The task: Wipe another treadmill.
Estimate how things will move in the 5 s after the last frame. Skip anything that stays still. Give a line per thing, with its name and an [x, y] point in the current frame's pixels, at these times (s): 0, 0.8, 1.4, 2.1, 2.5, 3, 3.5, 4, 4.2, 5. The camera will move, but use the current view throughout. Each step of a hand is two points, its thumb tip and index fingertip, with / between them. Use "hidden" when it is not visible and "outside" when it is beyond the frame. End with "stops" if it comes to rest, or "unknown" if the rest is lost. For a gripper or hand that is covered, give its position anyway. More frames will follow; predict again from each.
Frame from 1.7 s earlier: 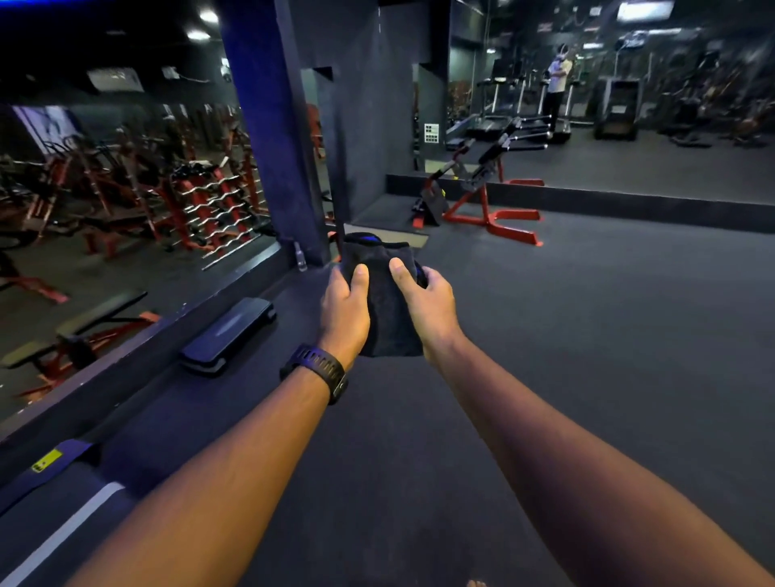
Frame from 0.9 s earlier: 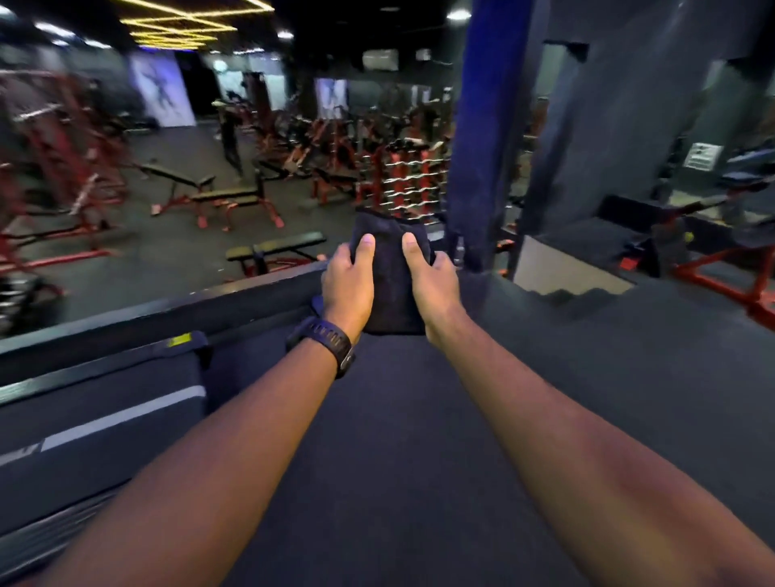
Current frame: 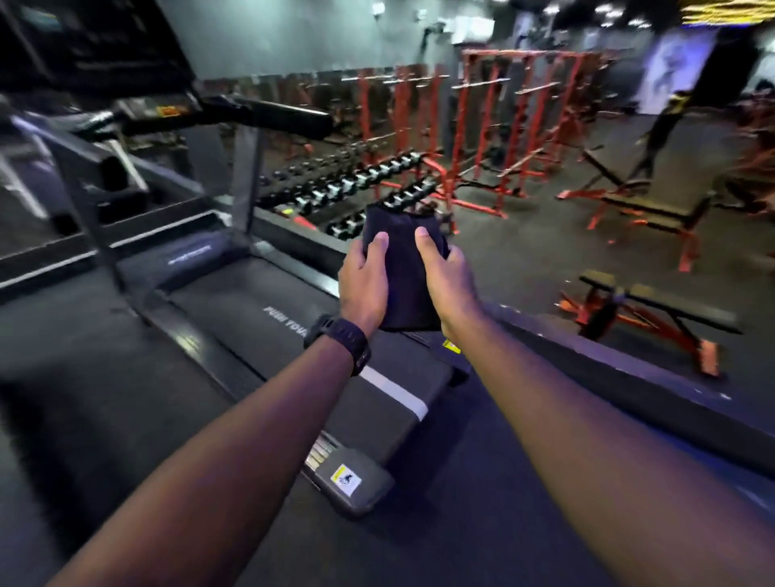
dark folded cloth: [403, 269] [288, 188] [195, 128] [90, 125] [76, 147] [97, 167] [96, 164] [86, 151] [89, 162] [91, 165]
left hand: [386, 230]/[390, 251] [270, 169]/[274, 175] [174, 110]/[177, 122] [86, 127]/[83, 141] [83, 146]/[83, 158] [113, 146]/[71, 158] [114, 151]/[73, 161] [112, 154]/[73, 164] [111, 152]/[71, 162] [113, 162]/[72, 163]
right hand: [418, 227]/[421, 251] [287, 156]/[293, 176] [191, 104]/[197, 123] [75, 101]/[88, 116] [53, 135]/[41, 131] [65, 155]/[67, 172] [71, 153]/[73, 171] [85, 142]/[73, 161] [68, 148]/[73, 176] [71, 156]/[74, 174]

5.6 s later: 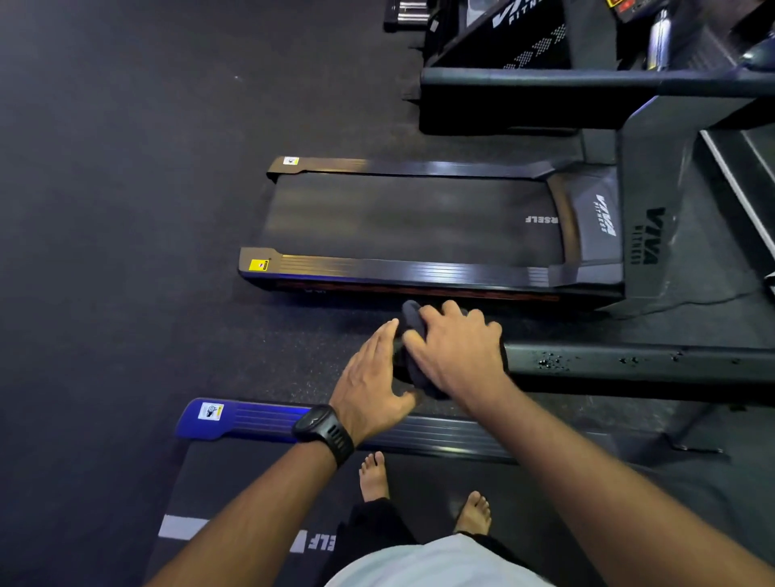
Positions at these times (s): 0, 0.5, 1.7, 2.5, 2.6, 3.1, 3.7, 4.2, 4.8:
dark folded cloth: [420, 351] [419, 348] [443, 354] [455, 355] [465, 356] [460, 346] [467, 356] [478, 355] [481, 355]
left hand: [418, 392]/[393, 320] [420, 389]/[395, 321] [427, 385]/[403, 323] [434, 386]/[416, 328] [439, 385]/[421, 328] [443, 393]/[425, 330] [445, 393]/[427, 330] [454, 394]/[435, 330] [458, 395]/[438, 329]
right hand: [413, 329]/[428, 326] [410, 336]/[424, 327] [428, 333]/[443, 327] [441, 328]/[454, 327] [444, 312]/[461, 322] [447, 330]/[468, 324] [453, 325]/[469, 329] [459, 312]/[476, 321] [470, 332]/[486, 330]

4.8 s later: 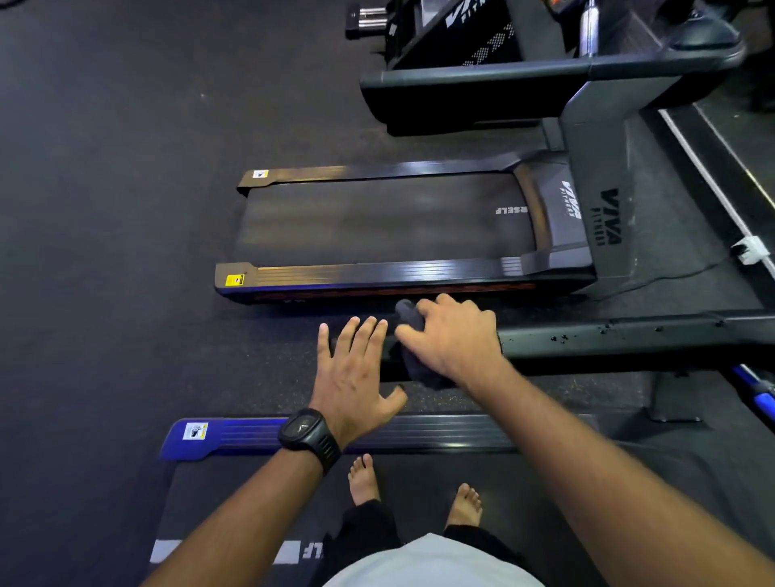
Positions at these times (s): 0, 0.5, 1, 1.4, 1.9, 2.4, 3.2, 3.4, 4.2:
dark folded cloth: [419, 347] [438, 346] [439, 349] [434, 348] [432, 335] [453, 348] [478, 345] [473, 330] [485, 342]
left hand: [400, 389]/[379, 326] [406, 380]/[384, 320] [412, 380]/[389, 322] [414, 385]/[392, 327] [418, 384]/[393, 328] [428, 384]/[403, 327] [448, 381]/[419, 325] [449, 381]/[420, 325] [458, 378]/[429, 325]
right hand: [404, 326]/[425, 323] [411, 312]/[437, 315] [415, 314]/[436, 316] [416, 317]/[438, 316] [420, 341]/[435, 321] [431, 319]/[448, 322] [449, 307]/[466, 317] [464, 336]/[478, 323] [470, 324]/[479, 318]

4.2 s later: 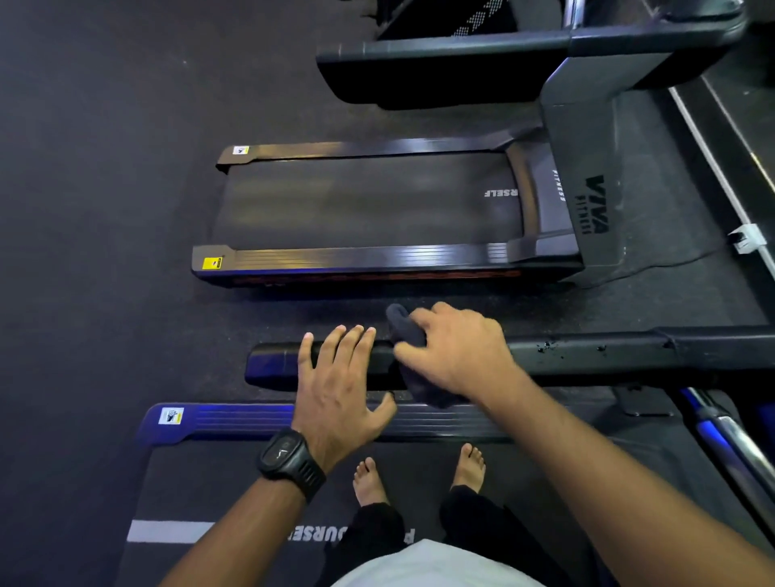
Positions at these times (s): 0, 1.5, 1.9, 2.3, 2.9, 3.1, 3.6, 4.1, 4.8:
dark folded cloth: [418, 358] [446, 354] [461, 356] [476, 357] [481, 341] [501, 356] [498, 343] [513, 357] [523, 353]
left hand: [388, 396]/[365, 335] [419, 390]/[396, 332] [432, 392]/[409, 335] [441, 391]/[417, 333] [451, 390]/[426, 333] [456, 391]/[431, 334] [473, 390]/[449, 331] [482, 389]/[455, 330] [495, 390]/[465, 329]
right hand: [398, 340]/[417, 329] [425, 325]/[446, 325] [441, 321]/[460, 326] [457, 316]/[476, 323] [472, 341]/[484, 332] [477, 311]/[493, 320] [488, 337]/[502, 326] [496, 323]/[509, 324] [517, 332]/[520, 322]

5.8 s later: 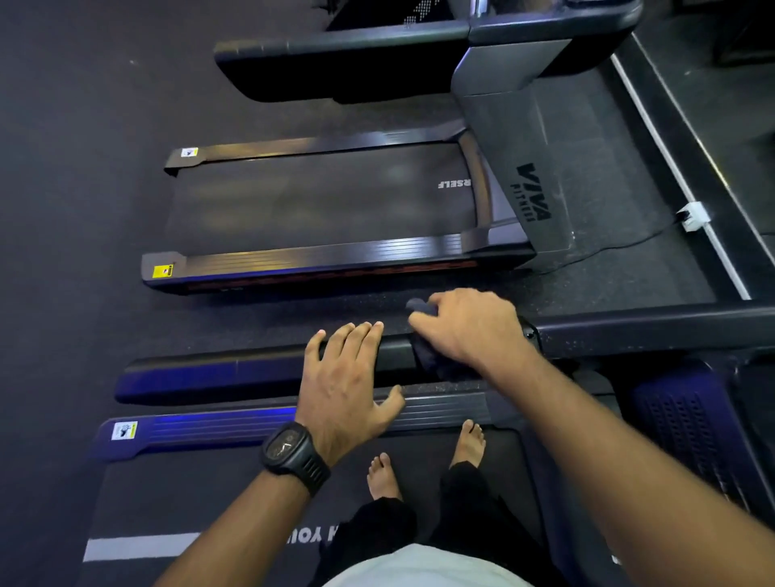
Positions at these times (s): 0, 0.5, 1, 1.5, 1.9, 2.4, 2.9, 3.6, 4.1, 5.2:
dark folded cloth: [434, 346] [434, 337] [452, 348] [470, 345] [470, 344] [474, 332] [483, 340] [502, 334] [521, 343] [557, 334]
left hand: [397, 388]/[372, 332] [413, 390]/[389, 330] [418, 389]/[396, 327] [430, 390]/[407, 327] [438, 387]/[415, 325] [449, 391]/[426, 325] [455, 388]/[435, 321] [471, 390]/[453, 319] [487, 390]/[471, 315] [516, 387]/[504, 310]
right hand: [415, 312]/[433, 315] [422, 342]/[438, 326] [433, 314]/[452, 318] [450, 305]/[465, 312] [451, 308]/[464, 313] [467, 345]/[479, 321] [476, 317]/[487, 311] [495, 323]/[506, 312] [503, 298]/[517, 303] [528, 293]/[549, 297]

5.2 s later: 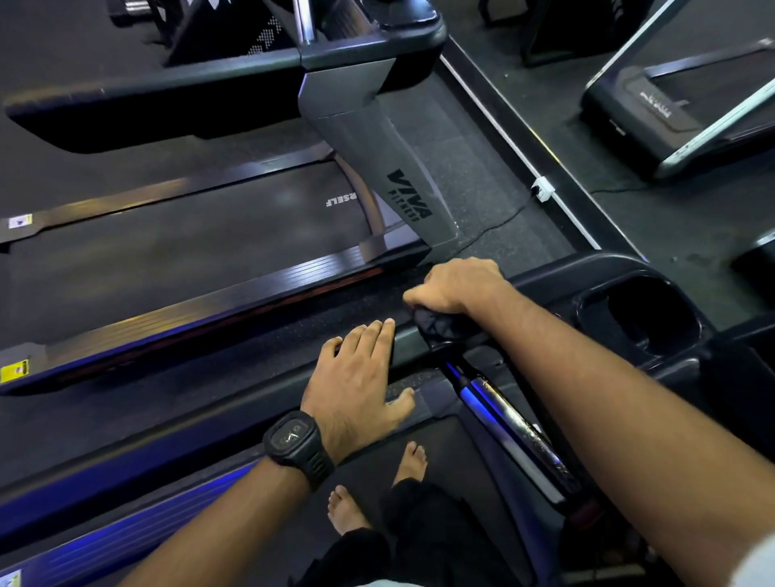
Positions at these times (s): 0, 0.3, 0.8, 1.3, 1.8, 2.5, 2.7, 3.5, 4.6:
dark folded cloth: [442, 323] [442, 324] [463, 312] [453, 294] [475, 309] [485, 292] [493, 279] [516, 274] [467, 297]
left hand: [413, 386]/[389, 316] [422, 380]/[396, 313] [435, 377]/[413, 309] [440, 373]/[426, 300] [457, 363]/[444, 291] [462, 358]/[454, 285] [467, 356]/[463, 286] [484, 347]/[482, 276] [449, 356]/[443, 287]
right hand: [406, 294]/[429, 291] [418, 295]/[434, 294] [434, 281]/[452, 285] [445, 292]/[457, 288] [444, 279]/[463, 285] [466, 275]/[481, 278] [480, 278]/[492, 270] [501, 279]/[521, 259] [447, 309]/[468, 281]

